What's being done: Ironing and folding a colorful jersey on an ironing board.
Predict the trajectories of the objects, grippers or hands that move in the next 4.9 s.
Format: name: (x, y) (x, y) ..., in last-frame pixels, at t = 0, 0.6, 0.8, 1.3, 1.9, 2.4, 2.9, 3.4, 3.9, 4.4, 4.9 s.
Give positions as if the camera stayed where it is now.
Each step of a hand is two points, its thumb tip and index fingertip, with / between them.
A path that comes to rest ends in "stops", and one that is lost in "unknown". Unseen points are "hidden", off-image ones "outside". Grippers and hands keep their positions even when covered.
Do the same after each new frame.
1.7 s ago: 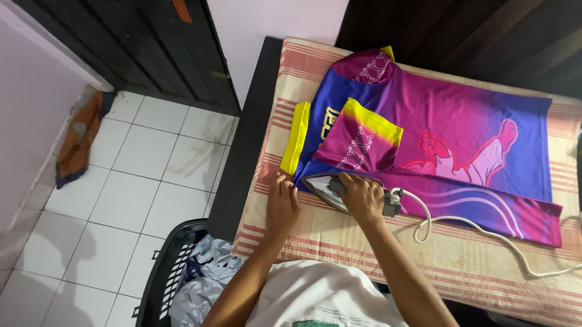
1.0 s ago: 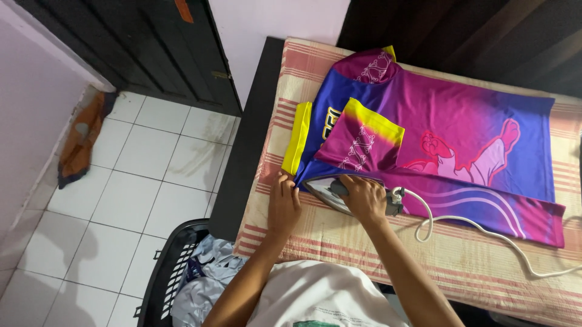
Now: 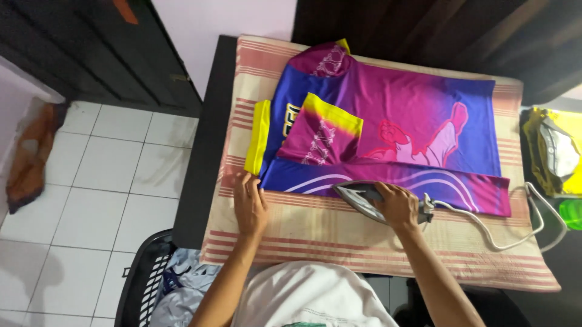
grey corded clothes iron: (382, 202) (442, 203) (465, 191) (518, 93) (478, 116) (472, 118) stops
left hand: (261, 187)/(260, 181) (378, 211)/(385, 191) (383, 211)/(389, 191) (384, 211)/(392, 189) (390, 209)/(394, 188) (354, 187)/(351, 171) (324, 178)/(325, 161) (322, 175)/(321, 157) (280, 154)/(282, 151) (293, 164)/(293, 150) (293, 176)/(289, 169)
right hand: (374, 200)/(376, 186) (439, 201)/(442, 187) (465, 188)/(471, 173) (543, 80)/(555, 96) (506, 115)/(498, 127) (430, 152)/(440, 147) (326, 119)/(334, 101) (326, 100)/(328, 96) (312, 181)/(307, 163) (345, 169)/(345, 158) (358, 177)/(363, 165)

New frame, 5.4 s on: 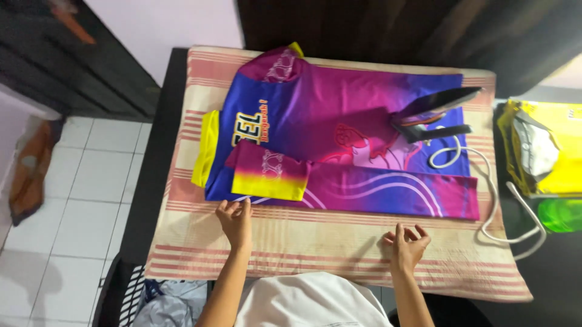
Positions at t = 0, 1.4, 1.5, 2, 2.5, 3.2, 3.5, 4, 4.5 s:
grey corded clothes iron: (432, 116) (508, 102) (507, 103) (503, 108) stops
magenta and blue jersey with yellow trim: (338, 141) (338, 141) (338, 141) (338, 141) (338, 144) (337, 147) (329, 180) (335, 192) (335, 191)
left hand: (246, 199)/(227, 200) (344, 206)/(338, 203) (345, 206)/(337, 203) (279, 204)/(261, 213) (264, 190)/(263, 196) (250, 197)/(229, 195) (235, 238)/(212, 229) (216, 244)/(189, 249) (249, 173)/(246, 164)
right hand: (401, 223)/(415, 226) (519, 109)/(519, 112) (517, 108)/(515, 113) (441, 193)/(439, 194) (412, 208)/(406, 210) (412, 209)/(427, 209) (404, 248)/(425, 244) (409, 249)/(422, 273) (333, 215)/(330, 202)

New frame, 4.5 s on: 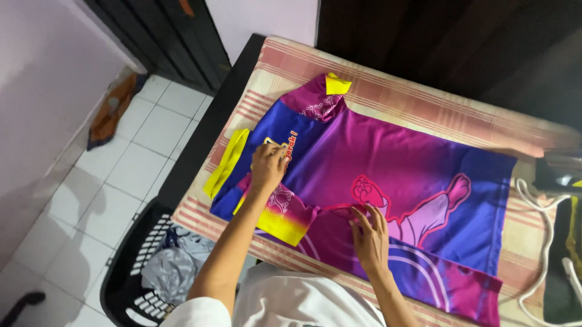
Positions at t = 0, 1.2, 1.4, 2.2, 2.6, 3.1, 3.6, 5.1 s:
magenta and blue jersey with yellow trim: (362, 202) (353, 191) (356, 193) (351, 195) (356, 195) (351, 206) (352, 210) (332, 204)
left hand: (286, 157)/(285, 149) (280, 99)/(272, 95) (277, 94)/(274, 92) (300, 86)/(295, 80) (312, 78)/(312, 77) (275, 150)/(283, 145) (276, 175)/(280, 173) (252, 185)/(256, 192)
right hand: (352, 221)/(352, 208) (302, 183)/(301, 171) (323, 179)/(325, 166) (482, 160)/(487, 138) (482, 168)/(482, 156) (471, 231)/(467, 217) (473, 244)/(470, 224) (267, 200)/(273, 197)

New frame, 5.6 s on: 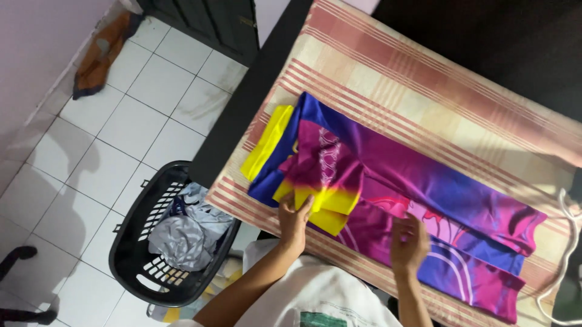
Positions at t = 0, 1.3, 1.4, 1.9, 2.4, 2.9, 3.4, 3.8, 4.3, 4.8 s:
left hand: (310, 196)/(298, 191) (331, 203)/(311, 180) (332, 208)/(310, 183) (313, 151)/(299, 159) (308, 96)/(301, 97) (304, 100)/(294, 100) (300, 136)/(291, 132) (298, 137)/(296, 135) (327, 133)/(318, 111) (330, 134)/(315, 113)
right hand: (401, 219)/(404, 215) (513, 245)/(527, 247) (510, 247)/(524, 248) (445, 218)/(451, 207) (408, 205)/(416, 187) (407, 206)/(418, 189) (356, 205)/(360, 193) (362, 206)/(360, 197) (372, 207)/(376, 191) (373, 209)/(375, 194)

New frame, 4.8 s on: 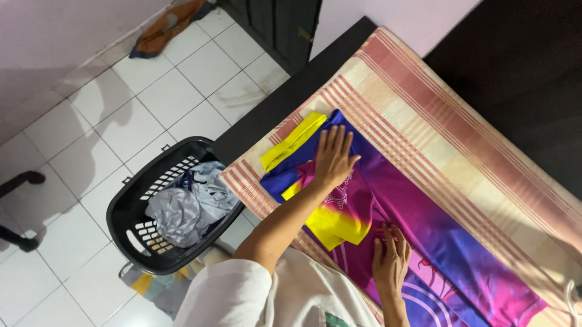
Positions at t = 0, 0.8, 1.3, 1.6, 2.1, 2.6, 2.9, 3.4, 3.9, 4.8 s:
grey corded clothes iron: outside outside outside outside outside (530, 274) (465, 270) (480, 265) (476, 263) (436, 227)
left hand: (360, 155)/(352, 131) (379, 175)/(385, 156) (430, 255)/(443, 243) (427, 253)/(438, 250) (441, 265)/(466, 255) (427, 255)/(434, 248) (413, 255)/(424, 246) (402, 242)/(408, 237) (402, 236)/(403, 236) (369, 219)/(373, 206)
right hand: (379, 240)/(385, 225) (476, 276)/(489, 264) (510, 305)/(524, 290) (531, 308)/(548, 296) outside (580, 284)/outside (496, 280)/(506, 269) (500, 269)/(515, 264) (494, 269)/(502, 258) (438, 225)/(447, 215)

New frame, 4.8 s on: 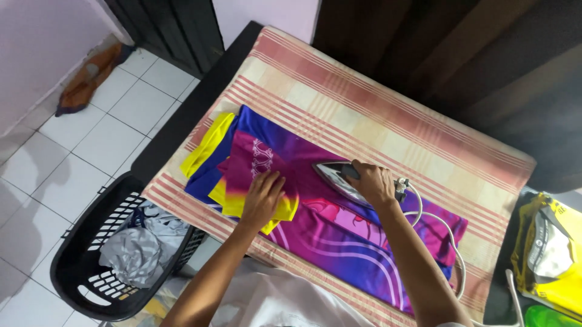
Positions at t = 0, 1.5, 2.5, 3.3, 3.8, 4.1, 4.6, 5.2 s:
grey corded clothes iron: (358, 183) (329, 156) (329, 156) (315, 157) (287, 151) (282, 146) (280, 136) (278, 133)
left hand: (286, 191)/(286, 178) (288, 201)/(297, 187) (289, 202)/(296, 187) (260, 192)/(266, 176) (248, 189)/(255, 173) (247, 189)/(254, 172) (248, 188)/(256, 170) (250, 189)/(259, 172)
right hand: (348, 178)/(354, 167) (437, 250)/(445, 249) (438, 252)/(443, 249) (310, 155)/(318, 139) (277, 144)/(290, 140) (271, 138)/(285, 133) (269, 129)/(280, 126) (268, 128)/(279, 122)

